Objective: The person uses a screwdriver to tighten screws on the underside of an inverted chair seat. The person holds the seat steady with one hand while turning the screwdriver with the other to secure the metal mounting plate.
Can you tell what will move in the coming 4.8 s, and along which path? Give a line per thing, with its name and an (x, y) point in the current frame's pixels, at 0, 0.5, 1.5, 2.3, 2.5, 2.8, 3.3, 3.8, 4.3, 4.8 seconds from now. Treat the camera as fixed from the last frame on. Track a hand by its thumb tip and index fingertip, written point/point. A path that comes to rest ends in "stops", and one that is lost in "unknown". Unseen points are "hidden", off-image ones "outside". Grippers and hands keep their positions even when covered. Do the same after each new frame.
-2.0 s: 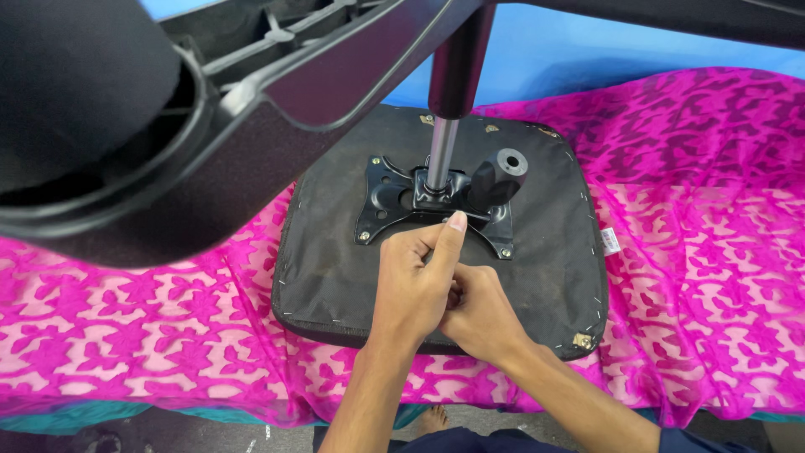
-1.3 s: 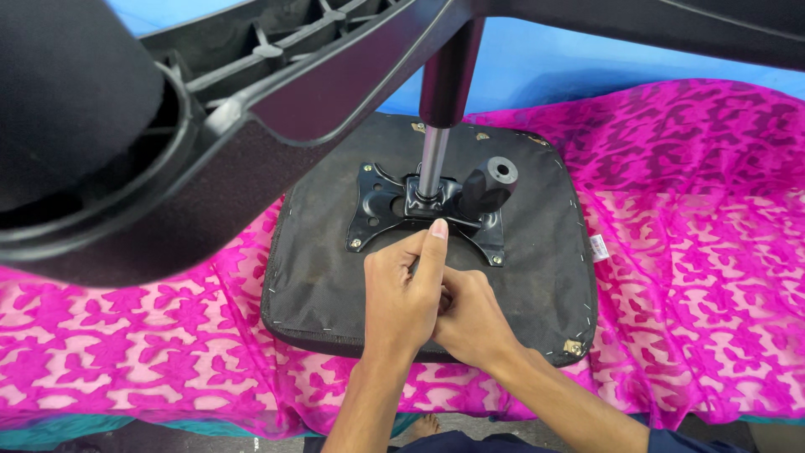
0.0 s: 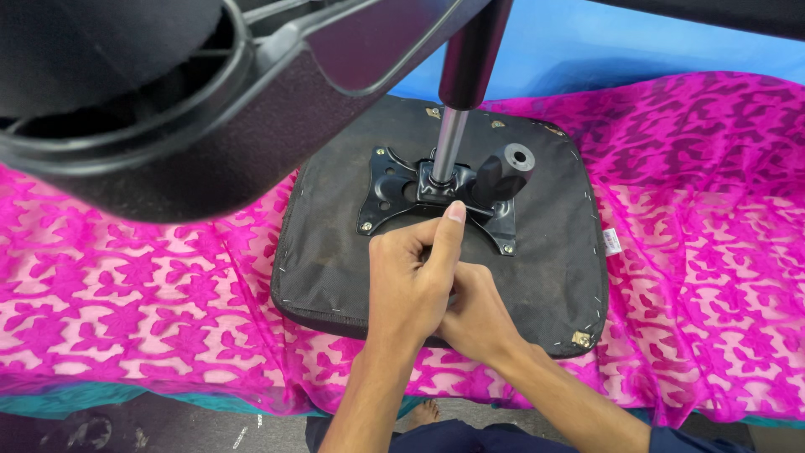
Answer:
screwdriver: (429, 258) (427, 256) (424, 255) (426, 262) (427, 260) (441, 259) (449, 257) (441, 256) (426, 259) (415, 266)
left hand: (455, 209)/(447, 270) (458, 214)/(439, 277) (444, 204)/(439, 252) (452, 217)/(444, 271) (455, 217)/(446, 273) (478, 225)/(461, 280) (486, 224)/(468, 279) (476, 217)/(459, 271) (455, 218)/(449, 272) (439, 224)/(425, 265)
right hand: (421, 303)/(419, 292) (427, 312)/(421, 300) (418, 307)/(420, 297) (422, 306)/(418, 292) (424, 304)/(421, 292) (429, 303)/(434, 301) (433, 300)/(438, 302) (432, 297)/(439, 296) (419, 299)/(426, 287) (415, 296)/(414, 280)

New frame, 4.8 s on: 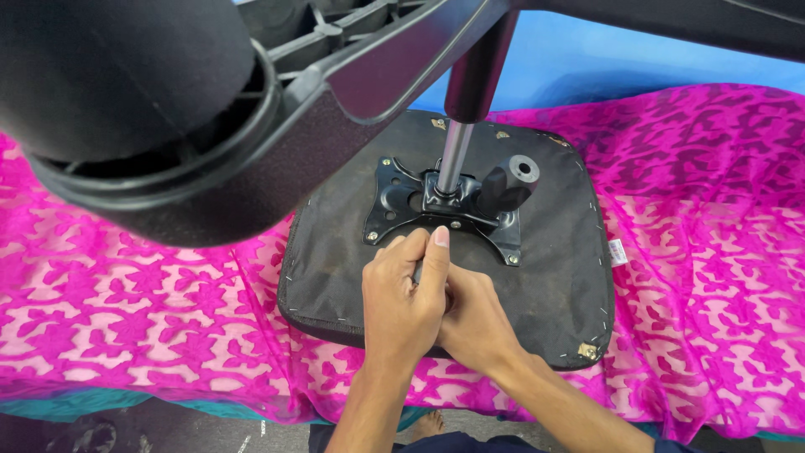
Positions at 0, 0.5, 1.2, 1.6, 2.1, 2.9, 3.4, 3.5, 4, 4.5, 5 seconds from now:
screwdriver: (418, 273) (414, 273) (408, 268) (401, 257) (406, 261) (409, 265) (403, 267) (401, 268) (416, 264) stops
left hand: (442, 232)/(427, 272) (442, 232)/(426, 268) (431, 220)/(433, 269) (427, 215)/(419, 270) (444, 228)/(430, 281) (434, 227)/(433, 274) (426, 225)/(435, 270) (416, 219)/(419, 257) (437, 219)/(435, 259) (436, 215)/(430, 257) (435, 219)/(426, 264)
right hand: (418, 303)/(417, 287) (420, 320)/(407, 290) (419, 309)/(412, 294) (409, 311)/(409, 288) (410, 314)/(412, 287) (420, 311)/(407, 274) (415, 307)/(403, 278) (413, 304)/(405, 274) (417, 296)/(416, 276) (416, 295)/(412, 273) (415, 295)/(415, 281)

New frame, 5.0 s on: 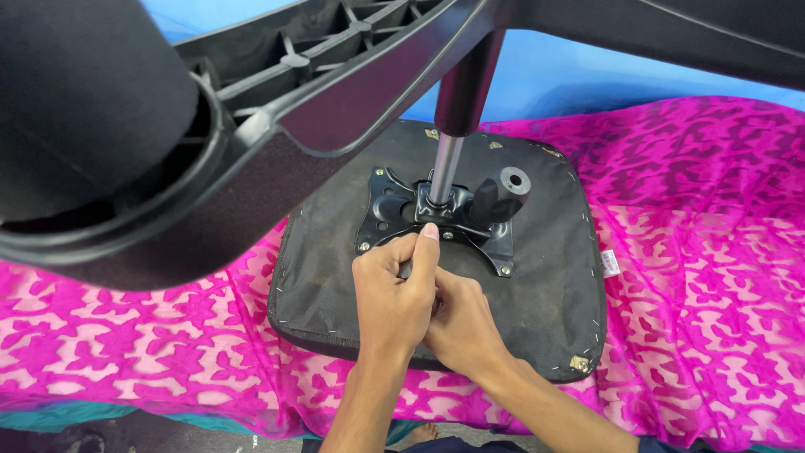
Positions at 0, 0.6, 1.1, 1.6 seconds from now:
left hand: (429, 230)/(420, 275) (425, 231)/(423, 283) (442, 245)/(420, 291) (422, 230)/(426, 278)
right hand: (409, 305)/(410, 291) (408, 311)/(404, 292) (407, 327)/(402, 319) (408, 322)/(420, 316)

